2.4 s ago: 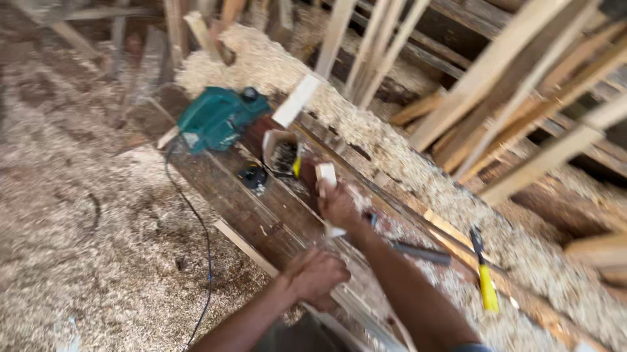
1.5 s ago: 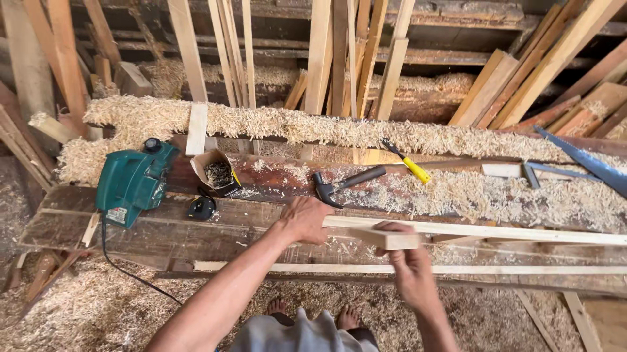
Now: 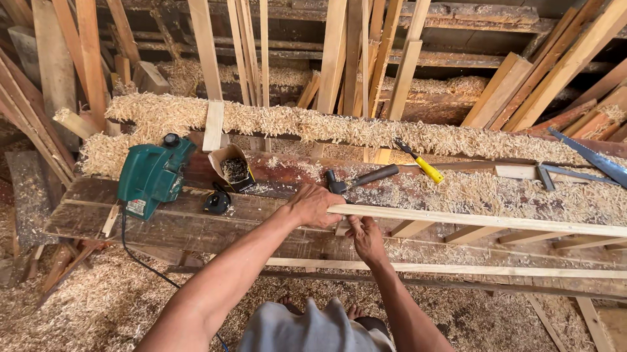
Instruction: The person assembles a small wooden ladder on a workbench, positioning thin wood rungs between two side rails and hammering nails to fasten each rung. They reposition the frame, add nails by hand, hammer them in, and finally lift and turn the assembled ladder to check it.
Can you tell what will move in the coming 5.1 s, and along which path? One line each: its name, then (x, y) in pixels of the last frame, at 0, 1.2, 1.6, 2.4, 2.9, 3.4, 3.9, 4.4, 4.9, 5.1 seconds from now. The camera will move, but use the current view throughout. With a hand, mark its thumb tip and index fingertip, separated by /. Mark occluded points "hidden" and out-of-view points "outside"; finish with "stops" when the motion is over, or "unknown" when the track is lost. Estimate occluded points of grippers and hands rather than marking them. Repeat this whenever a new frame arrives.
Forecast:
claw hammer with black handle: (359, 180) (359, 180) (359, 180) (359, 180) (359, 180) (359, 180) (359, 180) (358, 170) (419, 197) (375, 210)
wooden ladder frame (rail with rungs): (480, 222) (479, 223) (486, 224) (485, 222) (485, 222) (485, 222) (477, 222) (479, 222) (496, 219) (501, 222)
left hand: (339, 216)/(338, 210) (336, 219)/(336, 213) (341, 221)/(339, 212) (323, 172)/(328, 173) (327, 170)/(339, 173) (344, 194)/(347, 190) (349, 215)/(353, 215) (353, 218)/(352, 217) (352, 206)/(355, 210) (351, 207)/(355, 210)
right hand: (348, 215)/(349, 218) (349, 215)/(349, 216) (362, 209)/(364, 220) (331, 197)/(327, 192) (339, 189)/(339, 190) (371, 176)/(364, 171) (358, 185)/(350, 176) (359, 177)/(358, 175) (411, 224)/(414, 206) (376, 228)/(378, 208)

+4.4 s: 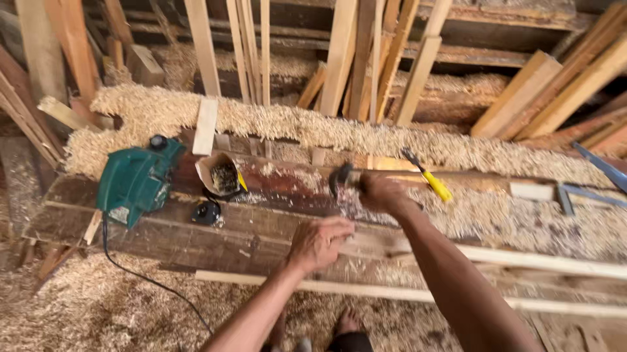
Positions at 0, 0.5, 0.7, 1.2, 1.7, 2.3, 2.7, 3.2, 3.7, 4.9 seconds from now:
claw hammer with black handle: (361, 184) (424, 261) (373, 252) (393, 249) (459, 265) (419, 238) (390, 244) (378, 247) (377, 248) (390, 209)
wooden ladder frame (rail with rungs): (490, 257) (510, 255) (515, 258) (518, 258) (525, 261) (512, 262) (509, 260) (498, 256) (505, 257) (498, 249)
left hand: (351, 237)/(350, 235) (351, 223)/(354, 227) (350, 223)/(355, 226) (355, 229)/(355, 226) (341, 209)/(348, 193) (333, 218)/(348, 201) (329, 217)/(342, 197) (345, 229)/(341, 200) (343, 222)/(343, 203) (356, 234)/(340, 230)
right hand: (361, 189)/(361, 186) (414, 281)/(418, 254) (374, 265)/(378, 239) (388, 262)/(393, 245) (442, 278)/(445, 255) (409, 244)/(414, 217) (386, 257)/(387, 235) (376, 267)/(380, 258) (374, 267)/(378, 255) (382, 211)/(391, 213)

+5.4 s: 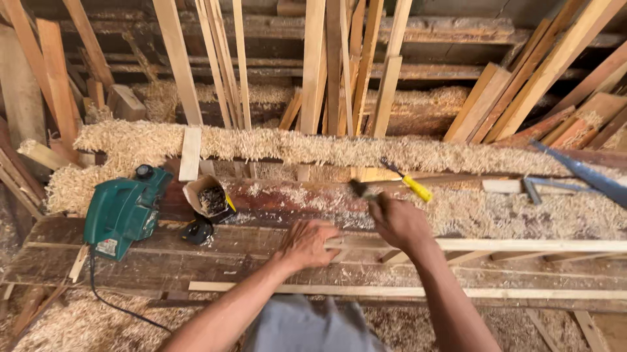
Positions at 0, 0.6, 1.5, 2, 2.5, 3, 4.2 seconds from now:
claw hammer with black handle: (372, 198) (355, 224) (355, 224) (355, 224) (355, 224) (355, 224) (364, 212)
wooden ladder frame (rail with rungs): (480, 245) (476, 246) (469, 242) (462, 237) (460, 236) (464, 240) (464, 255)
left hand: (341, 250)/(332, 245) (331, 252)/(327, 251) (327, 240)/(325, 239) (322, 234)/(323, 234) (323, 233)/(325, 232) (323, 237)/(326, 235) (324, 259)/(319, 261)
right hand: (373, 204)/(381, 212) (369, 199)/(375, 204) (339, 240)/(333, 238) (339, 236)/(331, 234) (338, 237)/(332, 234) (339, 241)/(333, 238) (354, 214)/(359, 214)

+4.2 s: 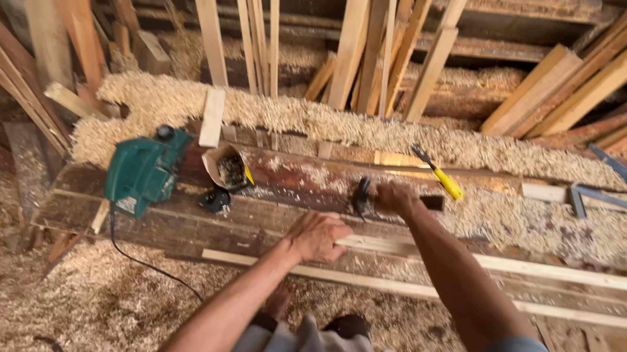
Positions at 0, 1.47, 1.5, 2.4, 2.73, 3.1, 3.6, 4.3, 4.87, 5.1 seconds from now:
claw hammer with black handle: (387, 199) (387, 299) (382, 302) (416, 265) (473, 309) (425, 257) (426, 254) (395, 243) (430, 288) (474, 301)
wooden ladder frame (rail with rungs): (490, 264) (497, 260) (498, 259) (498, 259) (516, 266) (502, 257) (500, 256) (502, 255) (557, 264) (551, 268)
left hand: (339, 242)/(334, 243) (349, 235)/(336, 234) (349, 235)/(336, 234) (350, 233)/(335, 230) (349, 236)/(336, 234) (353, 236)/(345, 231) (355, 235)/(341, 231) (349, 236)/(352, 223) (354, 241)/(344, 229) (404, 256)/(389, 243)
right hand: (376, 199)/(381, 199) (392, 307)/(390, 288) (388, 312)/(388, 291) (407, 274)/(405, 278) (431, 304)/(426, 289) (411, 274)/(412, 263) (416, 277)/(419, 258) (386, 250)/(386, 248) (420, 289)/(412, 290) (463, 300)/(461, 296)

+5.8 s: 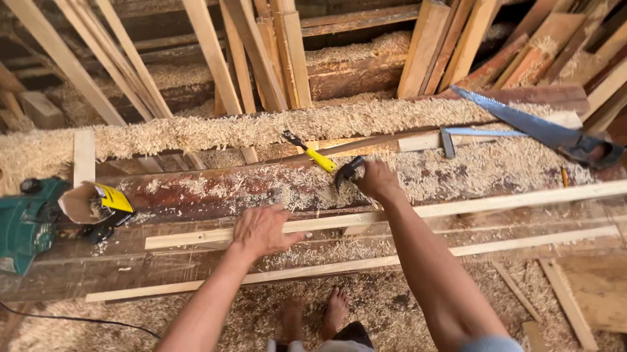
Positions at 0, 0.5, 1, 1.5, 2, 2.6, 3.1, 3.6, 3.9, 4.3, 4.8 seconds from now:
wooden ladder frame (rail with rungs): (416, 212) (412, 209) (434, 189) (434, 179) (440, 182) (468, 132) (488, 137) (451, 161) (446, 144) (433, 85) (279, 182)
long thin wooden rail: (367, 264) (387, 258) (489, 267) (452, 264) (474, 259) (591, 263) outside outside outside outside (348, 235)
left hand: (304, 238)/(284, 223) (368, 229)/(346, 221) (336, 227)/(323, 223) (296, 246)/(290, 238) (288, 252)/(284, 244) (316, 242)/(308, 234) (341, 247)/(331, 245) (416, 214)/(406, 227) (435, 184)/(425, 195) (426, 203)/(423, 208) (367, 225)/(386, 245)
right hand: (364, 177)/(362, 168) (374, 247)/(376, 260) (438, 265)/(432, 266) (430, 268)/(416, 259) (453, 270)/(432, 252) (545, 263)/(516, 245) (620, 267)/(585, 249) outside outside outside (408, 255)/(428, 243)

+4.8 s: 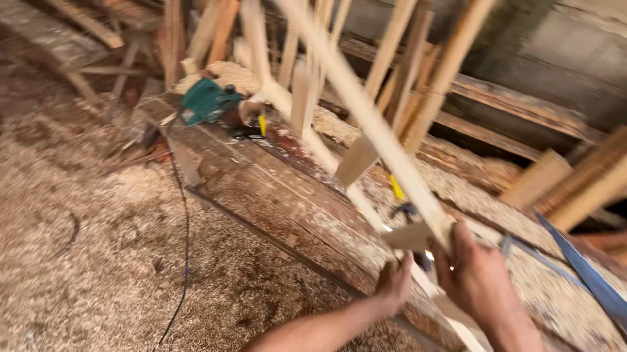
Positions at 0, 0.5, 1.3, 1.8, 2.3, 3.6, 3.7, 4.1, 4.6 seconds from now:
wooden ladder frame (rail with rungs): (358, 191) (344, 243) (334, 243) (381, 269) (390, 264) stops
long thin wooden rail: (411, 186) (338, 201) (339, 204) (383, 249) (420, 266) (479, 288) (479, 289) (473, 283) (451, 271)
left hand: (404, 251)/(406, 280) (382, 249)/(393, 268) (369, 256)/(362, 269) (333, 231)/(343, 211) (370, 255)/(380, 236) outside outside outside/(584, 351) (543, 337)/(525, 319)
right hand: (433, 243)/(451, 246) (366, 225)/(369, 222) (356, 219)/(360, 213) (337, 219)/(346, 223) (408, 267)/(420, 253) outside outside outside outside

